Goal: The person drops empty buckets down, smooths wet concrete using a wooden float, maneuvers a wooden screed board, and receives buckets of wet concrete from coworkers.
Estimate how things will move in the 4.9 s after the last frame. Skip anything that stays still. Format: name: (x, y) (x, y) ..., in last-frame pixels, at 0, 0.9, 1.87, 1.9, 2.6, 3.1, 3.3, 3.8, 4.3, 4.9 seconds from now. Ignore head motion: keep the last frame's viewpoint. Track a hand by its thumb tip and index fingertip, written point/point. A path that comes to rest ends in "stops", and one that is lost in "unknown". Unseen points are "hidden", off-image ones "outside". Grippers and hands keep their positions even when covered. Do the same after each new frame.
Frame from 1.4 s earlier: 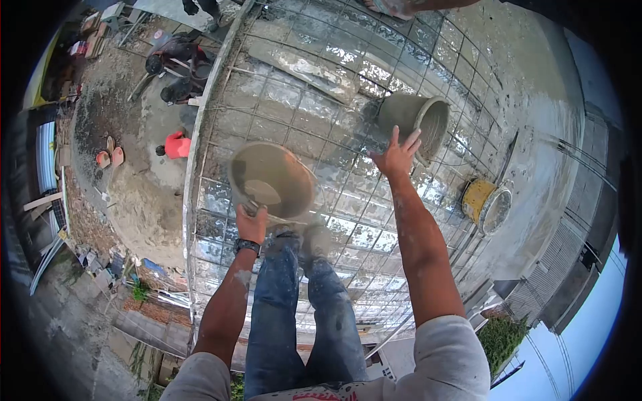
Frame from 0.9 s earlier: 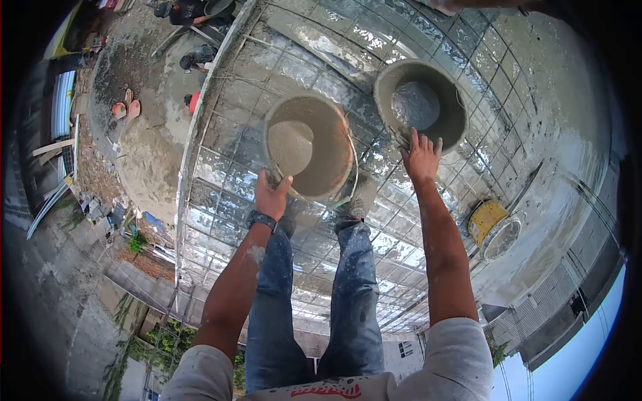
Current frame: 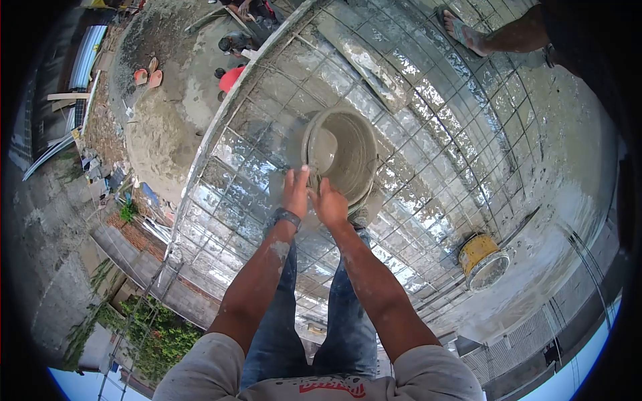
cement-coated gray bucket: (335, 162) (316, 158) (342, 162) (343, 162) (317, 161) (314, 162) (312, 165) (292, 179) (277, 176) (316, 171)
cement-coated gray bucket: (342, 156) (319, 155) (343, 160) (344, 161) (321, 159) (315, 159) (314, 163) hidden hidden hidden
cement-coated gray bucket: hidden hidden hidden hidden (394, 77) (395, 135) (379, 155) (315, 161) (302, 165) (322, 168)
left hand: (304, 169)/(300, 172) (294, 168)/(281, 166) (317, 173)/(293, 167) (317, 173)/(293, 167) (301, 171)/(285, 166) (293, 173)/(281, 170) (299, 181)/(290, 181) (267, 184)/(282, 175) (261, 188)/(285, 184) (301, 184)/(280, 175)
right hand: (311, 193)/(322, 188) (400, 194)/(419, 185) (436, 221)/(437, 220) (436, 219)/(438, 219) (407, 82)/(415, 39) (407, 152)/(417, 153) (380, 199)/(391, 195) (293, 196)/(308, 184) (273, 186)/(290, 181) (325, 216)/(338, 206)

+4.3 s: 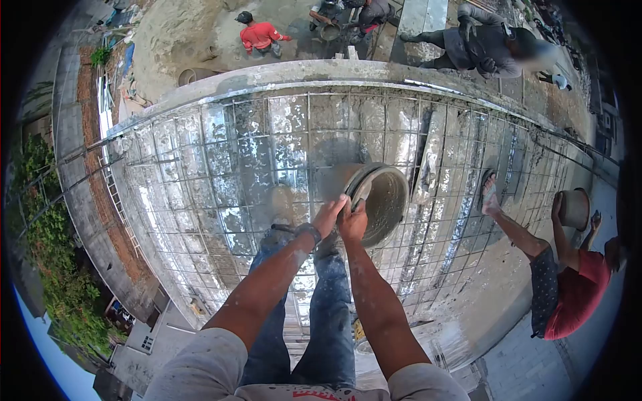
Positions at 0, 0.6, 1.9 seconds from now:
cement-coated gray bucket: (357, 195) (372, 212) (374, 209)
left hand: (343, 195)/(348, 203) (347, 208)/(334, 185) (363, 210)/(342, 195)
right hand: (344, 198)/(351, 202) (369, 252)/(372, 248) (413, 212)/(424, 207)

